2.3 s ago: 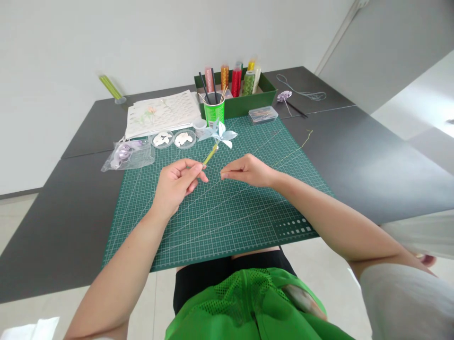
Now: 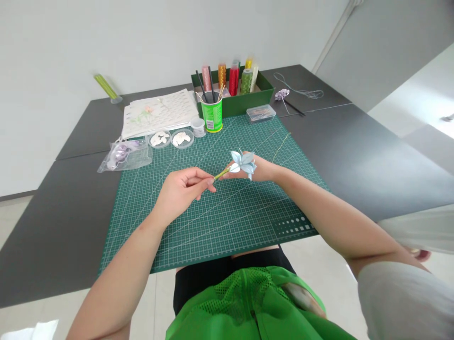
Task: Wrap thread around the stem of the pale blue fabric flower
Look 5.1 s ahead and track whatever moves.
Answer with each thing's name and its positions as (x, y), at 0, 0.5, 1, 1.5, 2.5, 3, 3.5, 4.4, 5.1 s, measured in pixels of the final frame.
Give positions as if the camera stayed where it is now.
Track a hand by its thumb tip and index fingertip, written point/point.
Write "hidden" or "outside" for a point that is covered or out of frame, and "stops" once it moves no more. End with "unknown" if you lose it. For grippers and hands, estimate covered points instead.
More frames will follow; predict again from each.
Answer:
pale blue fabric flower with green stem: (236, 166) (216, 144) (216, 142) (224, 150) (223, 149) (223, 149) (224, 148) (212, 141) (228, 163)
thin yellow-green thread: (273, 159) (265, 164) (250, 158) (266, 161) (274, 153) (275, 152) (271, 153) (263, 164) (263, 146)
left hand: (215, 181)/(214, 183) (203, 167)/(204, 164) (203, 167)/(205, 164) (215, 173)/(215, 174) (216, 178)/(213, 186) (213, 178)/(212, 186) (211, 169)/(220, 182) (198, 164)/(201, 164) (210, 178)/(214, 181)
right hand: (222, 178)/(221, 180) (225, 164)/(223, 169) (250, 135)/(245, 139) (213, 166)/(210, 168) (212, 170)/(213, 175) (210, 170)/(219, 177) (213, 170)/(213, 176) (214, 179)/(213, 184) (224, 178)/(217, 179)

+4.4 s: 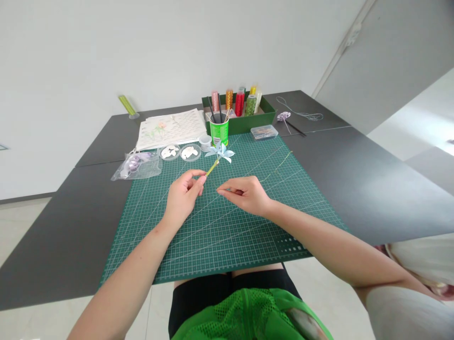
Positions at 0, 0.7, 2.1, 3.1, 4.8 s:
pale blue fabric flower with green stem: (219, 157) (233, 177) (235, 171) (225, 165) (241, 177)
thin yellow-green thread: (265, 179) (265, 164) (265, 177) (243, 191) hidden
left hand: (205, 177)/(208, 177) (215, 191)/(218, 194) (212, 186)/(216, 188) (208, 182)/(209, 186) (217, 190)/(221, 183)
right hand: (219, 192)/(218, 196) (229, 191)/(222, 192) (227, 188)/(225, 187) (234, 214)/(229, 216) unknown

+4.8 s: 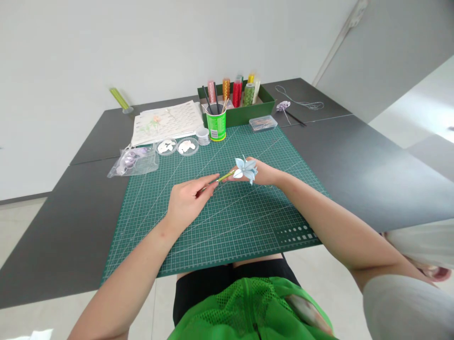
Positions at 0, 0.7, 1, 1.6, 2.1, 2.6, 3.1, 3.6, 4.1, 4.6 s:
pale blue fabric flower with green stem: (239, 170) (233, 162) (230, 160) (226, 161) (245, 188) (256, 202) (234, 164) (219, 151) (223, 161) (249, 195)
thin yellow-green thread: hidden (243, 154) (231, 180) (227, 188) (229, 172) (225, 171) (232, 184) (232, 194) (228, 198) (227, 182)
left hand: (216, 184)/(219, 177) (214, 180)/(218, 177) (212, 177)/(218, 174) (208, 177)/(211, 180) (221, 192)/(223, 193) (230, 202)/(232, 203) (213, 180)/(214, 173) (203, 172)/(207, 167) (208, 177)/(212, 174) (227, 199)/(229, 201)

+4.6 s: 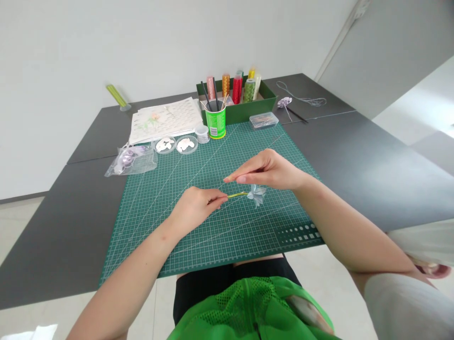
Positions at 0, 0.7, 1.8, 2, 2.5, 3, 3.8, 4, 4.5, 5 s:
pale blue fabric flower with green stem: (250, 195) (257, 202) (218, 148) (220, 149) (219, 149) (235, 170) (258, 209) (257, 203) (219, 149) (217, 150)
thin yellow-green thread: (227, 181) (225, 171) (259, 147) (270, 153) (253, 164) (226, 177) (229, 186) stops
left hand: (227, 199)/(228, 201) (231, 206)/(233, 208) (203, 172)/(207, 167) (205, 172)/(209, 168) (205, 172)/(209, 168) (219, 187)/(221, 195) (232, 212)/(233, 217) (231, 207)/(231, 213) (205, 171)/(207, 173) (204, 171)/(206, 169)
right hand: (234, 184)/(224, 182) (229, 171)/(221, 171) (263, 132)/(261, 144) (248, 141)/(243, 135) (218, 181)/(214, 181) (228, 177)/(225, 183) (225, 186)/(229, 189) (224, 183)/(228, 185) (224, 179)/(226, 188) (225, 183)/(225, 192)

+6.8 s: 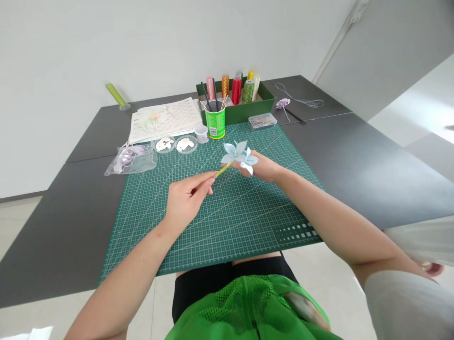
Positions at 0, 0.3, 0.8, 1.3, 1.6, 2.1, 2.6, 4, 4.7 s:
pale blue fabric flower with green stem: (234, 160) (175, 123) (189, 130) (216, 144) (217, 145) (213, 142) (225, 156) (252, 195) (216, 146)
thin yellow-green thread: (238, 165) (241, 156) (255, 145) (253, 161) (249, 158) (253, 168) (252, 165) (229, 177) (230, 182)
left hand: (212, 179)/(219, 174) (177, 156)/(181, 151) (185, 159)/(189, 154) (202, 170)/(207, 164) (204, 171)/(210, 165) (203, 169)/(207, 164) (209, 175)/(213, 176) (225, 200)/(228, 203) (201, 169)/(204, 171)
right hand: (229, 165)/(228, 174) (241, 153)/(242, 161) (295, 137)/(292, 139) (224, 161)/(212, 151) (214, 177)/(208, 167) (217, 181)/(212, 183) (226, 179)/(219, 180) (225, 177)/(225, 182) (221, 186)/(217, 189)

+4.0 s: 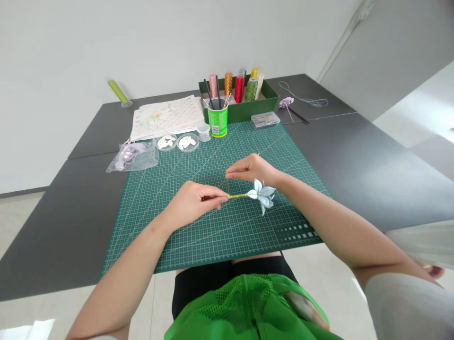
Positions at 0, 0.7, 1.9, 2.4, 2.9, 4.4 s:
pale blue fabric flower with green stem: (254, 195) (218, 145) (246, 196) (254, 204) (242, 169) (241, 169)
thin yellow-green thread: (231, 176) (231, 181) (228, 178) (229, 180) hidden (256, 159)
left hand: (227, 198)/(230, 202) (203, 167)/(206, 170) (222, 196)/(225, 198) (228, 204)/(229, 205) (221, 186)/(222, 186) (222, 189)/(225, 192)
right hand: (226, 176)/(226, 180) (222, 184)/(218, 188) (230, 177)/(235, 184) (228, 180)/(226, 184) unknown

